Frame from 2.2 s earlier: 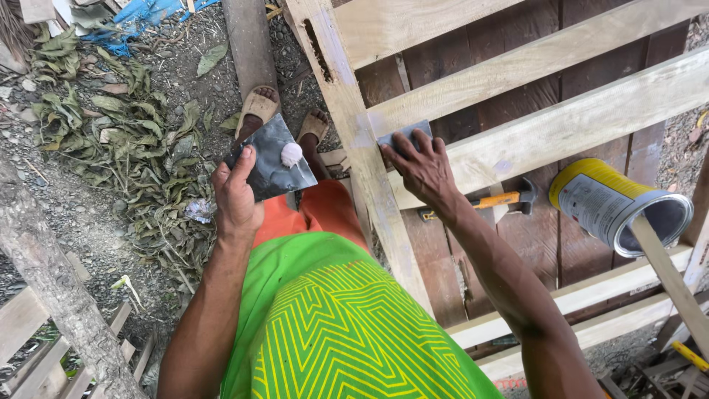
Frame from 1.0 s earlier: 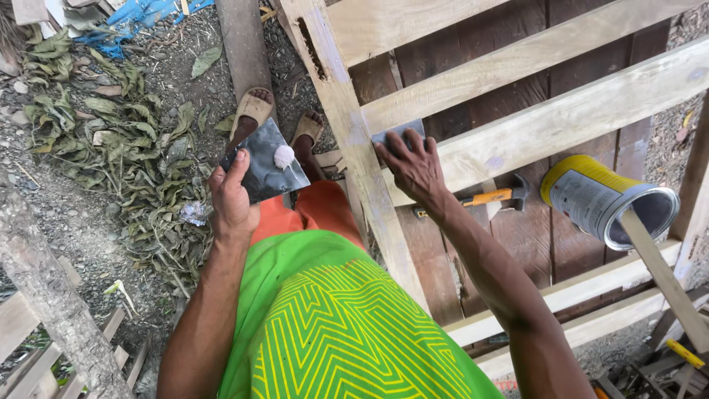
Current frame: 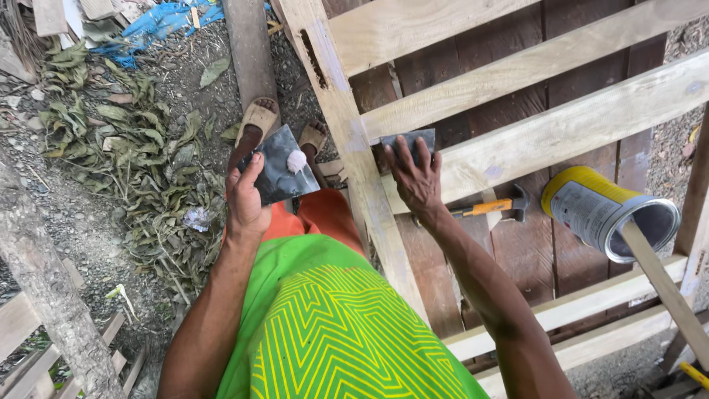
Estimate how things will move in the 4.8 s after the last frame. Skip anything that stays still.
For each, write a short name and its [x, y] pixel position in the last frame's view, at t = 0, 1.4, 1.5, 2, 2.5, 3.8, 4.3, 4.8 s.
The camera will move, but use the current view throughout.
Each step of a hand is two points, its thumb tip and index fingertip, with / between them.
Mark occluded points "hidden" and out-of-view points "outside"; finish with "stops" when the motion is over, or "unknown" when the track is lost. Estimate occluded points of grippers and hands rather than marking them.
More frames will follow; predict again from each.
metal scraper with putty blob: [280, 166] [328, 127] [327, 120] [314, 91] [280, 55] [254, 101] [248, 98] [248, 98]
plain metal scraper: [408, 149] [370, 134] [359, 136] [375, 91] [386, 79] [394, 58] [381, 74] [379, 48]
left hand: [256, 154]/[254, 129] [303, 117]/[311, 112] [303, 110]/[312, 106] [304, 73]/[303, 96] [254, 47]/[266, 55] [226, 91]/[236, 91] [223, 88]/[232, 87] [220, 88]/[230, 87]
right hand: [400, 167]/[387, 146] [379, 150]/[367, 116] [377, 157]/[363, 134] [377, 124]/[349, 98] [381, 101]/[361, 90] [393, 74]/[373, 62] [383, 91]/[361, 80] [380, 59]/[358, 54]

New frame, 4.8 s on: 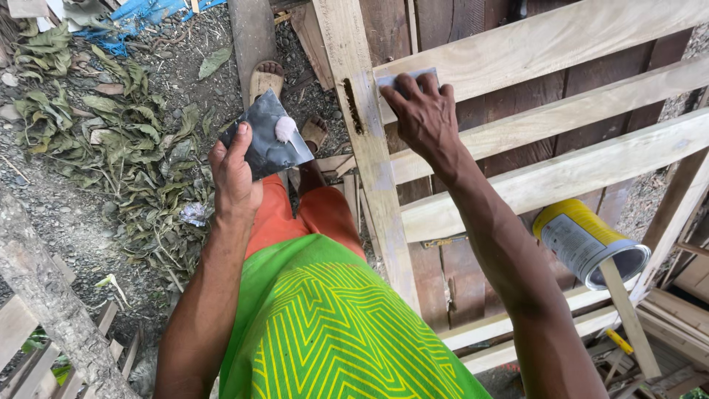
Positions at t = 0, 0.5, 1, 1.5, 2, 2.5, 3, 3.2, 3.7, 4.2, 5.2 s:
metal scraper with putty blob: [270, 136] [264, 132] [261, 136] [258, 136] [257, 132] [277, 125] [285, 117] [295, 117] [310, 109] [382, 90] [389, 186]
plain metal scraper: [408, 85] [408, 100] [399, 87] [400, 106] [397, 110] [468, 86] [464, 54] [439, 58] [434, 87] [452, 252] [390, 312]
left hand: [242, 128]/[251, 124] [235, 125]/[245, 121] [232, 128]/[242, 123] [229, 129]/[239, 122] [229, 120]/[239, 118] [250, 110]/[261, 108] [260, 100]/[270, 97] [266, 101]/[277, 99] [285, 82]/[305, 75] [376, 57]/[396, 61] [413, 174]/[407, 175]
right hand: [408, 97]/[385, 89] [407, 117]/[385, 108] [401, 110]/[378, 92] [392, 112]/[373, 103] [402, 103]/[389, 99] [457, 100]/[450, 78] [461, 69]/[454, 46] [444, 67]/[429, 55] [435, 100]/[432, 73] [464, 257]/[467, 246] [391, 322]/[399, 318]

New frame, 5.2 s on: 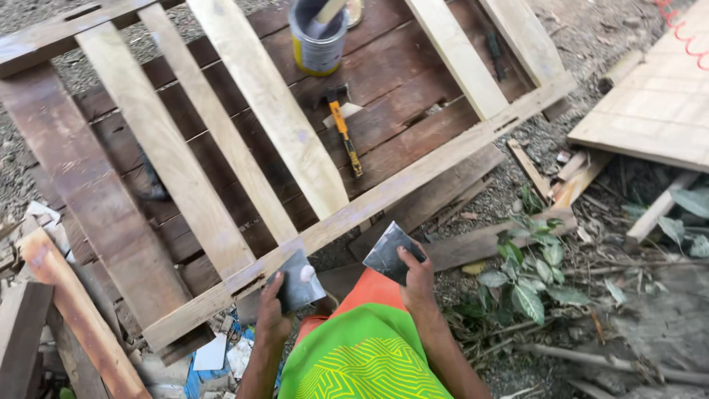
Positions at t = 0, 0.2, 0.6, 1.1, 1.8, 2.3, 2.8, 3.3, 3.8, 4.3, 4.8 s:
metal scraper with putty blob: [296, 282] [304, 277] [365, 235] [468, 201] [548, 136] [577, 96] [544, 81] [531, 111] [523, 117] stops
plain metal scraper: [393, 253] [422, 263] [489, 253] [576, 207] [601, 136] [595, 107] [586, 92] [582, 91] [582, 92] [578, 89] [574, 94]
left hand: [280, 273]/[288, 269] [286, 270]/[293, 266] [352, 223]/[359, 222] [458, 186]/[457, 183] [544, 127]/[543, 137] [577, 85]/[569, 92] [538, 71]/[535, 75] [523, 101]/[522, 104] [516, 108]/[511, 110] stops
right hand: [401, 250]/[401, 240] [431, 261]/[431, 252] [497, 252]/[498, 246] [573, 214]/[575, 199] [604, 153]/[599, 132] [599, 119]/[593, 105] [587, 103]/[577, 94] [585, 103]/[574, 94] [587, 106]/[574, 95] [585, 104]/[571, 94] [580, 109]/[567, 99]

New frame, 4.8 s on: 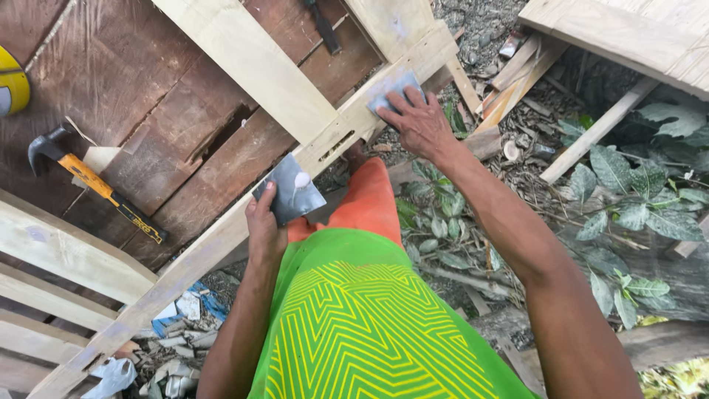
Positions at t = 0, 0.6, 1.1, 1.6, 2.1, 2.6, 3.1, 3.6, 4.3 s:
metal scraper with putty blob: [290, 191] [298, 186] [353, 131] [385, 104] [334, 102] [315, 158] [310, 173] [283, 181] [257, 206]
plain metal scraper: [395, 95] [341, 151] [413, 152] [443, 104] [442, 40] [443, 41] [441, 57] [388, 109] [365, 136]
left hand: [271, 185]/[277, 181] [287, 178]/[289, 173] [343, 121]/[346, 119] [383, 91]/[386, 95] [322, 95]/[321, 89] [301, 152]/[302, 145] [295, 167]/[296, 160] [267, 181]/[269, 173] [242, 203]/[243, 192]
right hand: [404, 124]/[382, 109] [345, 155]/[336, 132] [426, 180]/[406, 154] [455, 147]/[424, 120] [440, 64]/[421, 54] [451, 70]/[425, 58] [447, 83]/[424, 70] [399, 135]/[372, 123] [371, 163]/[348, 145]

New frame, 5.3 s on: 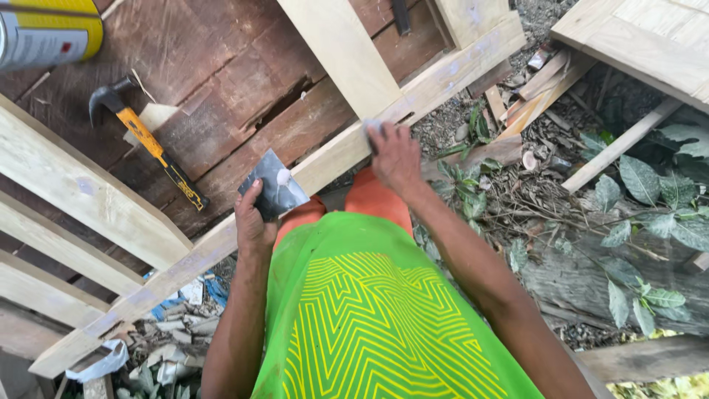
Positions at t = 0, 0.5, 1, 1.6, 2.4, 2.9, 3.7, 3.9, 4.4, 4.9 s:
metal scraper with putty blob: [274, 186] [262, 190] [244, 197] [234, 205] [271, 195] [366, 91] [403, 97] [420, 101] [408, 118] [362, 182]
plain metal scraper: [377, 135] [366, 154] [371, 147] [333, 177] [325, 191] [448, 121] [565, 7] [527, 31] [470, 79] [415, 76]
left hand: [258, 183]/[259, 174] [247, 188]/[249, 181] [228, 196]/[232, 190] [217, 205]/[219, 198] [256, 185]/[259, 180] [350, 83]/[354, 80] [388, 101]/[378, 86] [408, 100]/[403, 89] [394, 114]/[396, 106] [349, 186]/[346, 178]
right hand: [380, 158]/[372, 130] [369, 175]/[353, 157] [367, 173]/[363, 146] [330, 205]/[317, 180] [320, 199]/[320, 173] [461, 141]/[455, 116] [576, 46]/[556, 29] [539, 70]/[516, 59] [501, 100]/[463, 107] [428, 97]/[399, 94]

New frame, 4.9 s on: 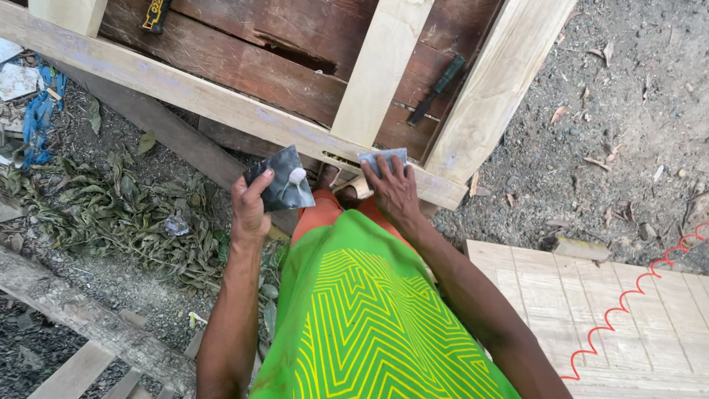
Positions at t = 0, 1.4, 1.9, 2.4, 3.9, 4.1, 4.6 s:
metal scraper with putty blob: [281, 181] [424, 181] [527, 194] [523, 221] [414, 268] stops
plain metal scraper: [383, 163] [478, 183] [599, 192] [597, 204] [475, 160] [472, 163] [493, 173]
left hand: [270, 172]/[274, 166] [414, 176]/[412, 176] [520, 188]/[509, 184] [519, 212]/[510, 210] [402, 271]/[397, 260] stops
right hand: [377, 184]/[364, 161] [483, 196]/[472, 171] [609, 210]/[602, 196] [607, 227]/[581, 224] [485, 175]/[467, 176] [481, 177]/[461, 177] [500, 191]/[485, 190]

